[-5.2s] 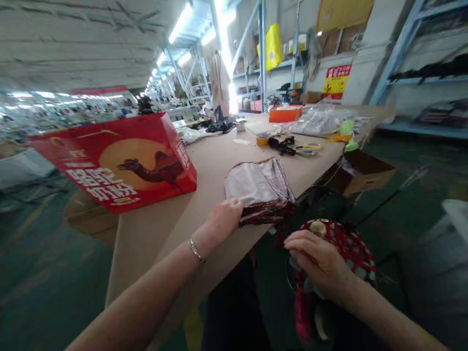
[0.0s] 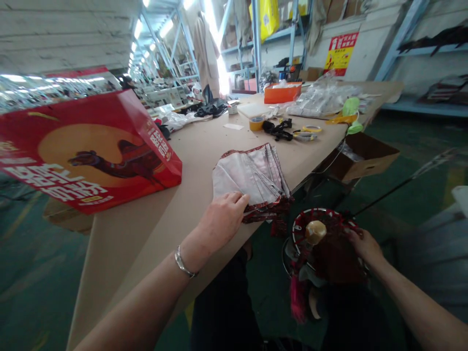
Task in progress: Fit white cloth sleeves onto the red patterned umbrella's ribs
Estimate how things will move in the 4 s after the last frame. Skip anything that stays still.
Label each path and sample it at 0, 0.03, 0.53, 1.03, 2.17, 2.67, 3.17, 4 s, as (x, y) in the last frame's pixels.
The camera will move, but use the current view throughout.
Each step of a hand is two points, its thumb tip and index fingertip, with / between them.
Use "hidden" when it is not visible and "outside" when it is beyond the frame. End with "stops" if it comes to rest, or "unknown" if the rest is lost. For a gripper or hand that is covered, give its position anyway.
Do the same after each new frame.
red patterned sleeve with white lining: (241, 177) (241, 177) (235, 177) (235, 178) (310, 235) (307, 241) (300, 247) hidden
left hand: (240, 208)/(248, 201) (240, 208)/(249, 201) (230, 192)/(233, 192) (214, 199)/(219, 200) unknown

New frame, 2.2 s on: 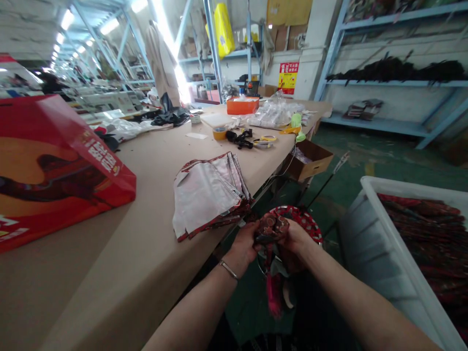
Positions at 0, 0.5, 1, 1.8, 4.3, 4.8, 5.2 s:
red patterned sleeve with white lining: (271, 231) (269, 237) (263, 244) hidden (291, 257) stops
red patterned sleeve with white lining: (205, 195) (205, 195) (205, 195) (205, 195) (277, 238) (279, 238) (260, 227)

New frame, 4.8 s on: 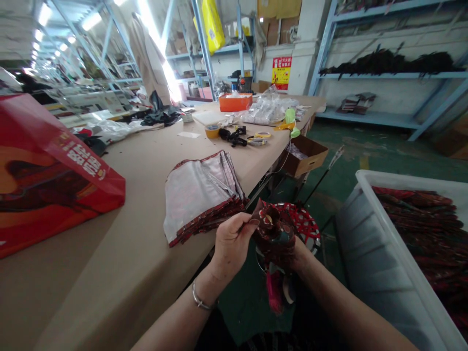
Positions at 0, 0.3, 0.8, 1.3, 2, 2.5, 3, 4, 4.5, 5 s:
red patterned sleeve with white lining: (275, 237) (256, 227) (263, 210) (303, 212) (255, 280) (255, 280) (255, 280) hidden hidden hidden
red patterned sleeve with white lining: (196, 195) (196, 195) (196, 195) (196, 195) (193, 190) (190, 188) (175, 201) (268, 231) (265, 230) (256, 240)
left hand: (254, 222)/(256, 227) (232, 221)/(234, 219) (240, 213)/(239, 216) (179, 234)/(182, 230) (177, 220)/(181, 227) (163, 220)/(165, 224) (110, 232)/(108, 230) (260, 229)/(256, 235) (258, 232)/(258, 227) (243, 242)/(245, 241)
right hand: (272, 229)/(267, 228) (278, 228)/(271, 230) (268, 229)/(264, 217) (295, 215)/(297, 216) (195, 218)/(191, 216) (208, 190)/(196, 182) (201, 209)/(191, 192) (262, 222)/(262, 231) (266, 228)/(264, 235) (276, 239)/(275, 230)

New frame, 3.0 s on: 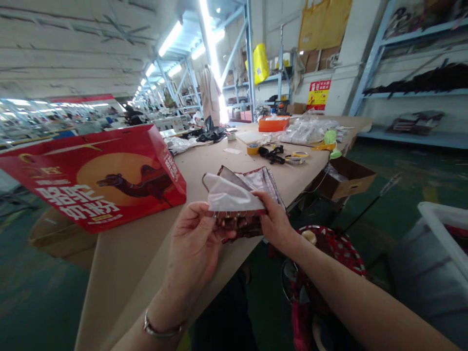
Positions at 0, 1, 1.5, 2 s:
red patterned sleeve with white lining: (233, 203) (304, 250) (302, 247) (292, 256)
left hand: (222, 213)/(215, 213) (298, 244)/(294, 249) (302, 244)/(301, 240) (284, 252)/(284, 252)
right hand: (259, 212)/(252, 197) (301, 238)/(300, 247) (305, 245)/(302, 251) (315, 259)/(312, 250)

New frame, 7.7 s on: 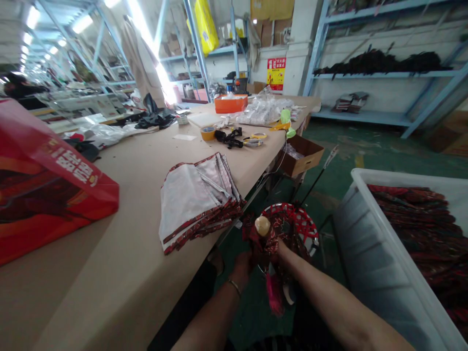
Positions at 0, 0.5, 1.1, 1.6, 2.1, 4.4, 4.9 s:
red patterned sleeve with white lining: hidden (267, 237) (248, 227) (287, 159) (286, 260) stops
red patterned sleeve with white lining: (192, 198) (192, 198) (192, 198) (192, 198) (192, 198) (264, 227) (263, 233)

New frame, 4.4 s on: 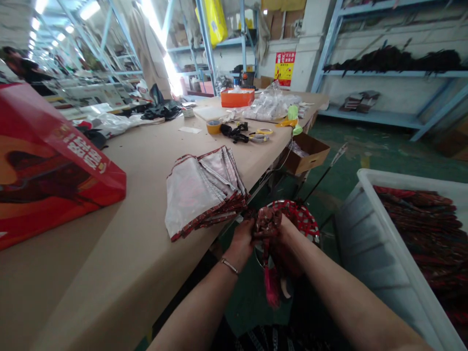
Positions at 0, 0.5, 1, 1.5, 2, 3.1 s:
red patterned sleeve with white lining: (267, 224) (266, 230) (264, 236) (261, 199) hidden (264, 266)
red patterned sleeve with white lining: (194, 193) (194, 193) (194, 193) (194, 193) (194, 193) (178, 193)

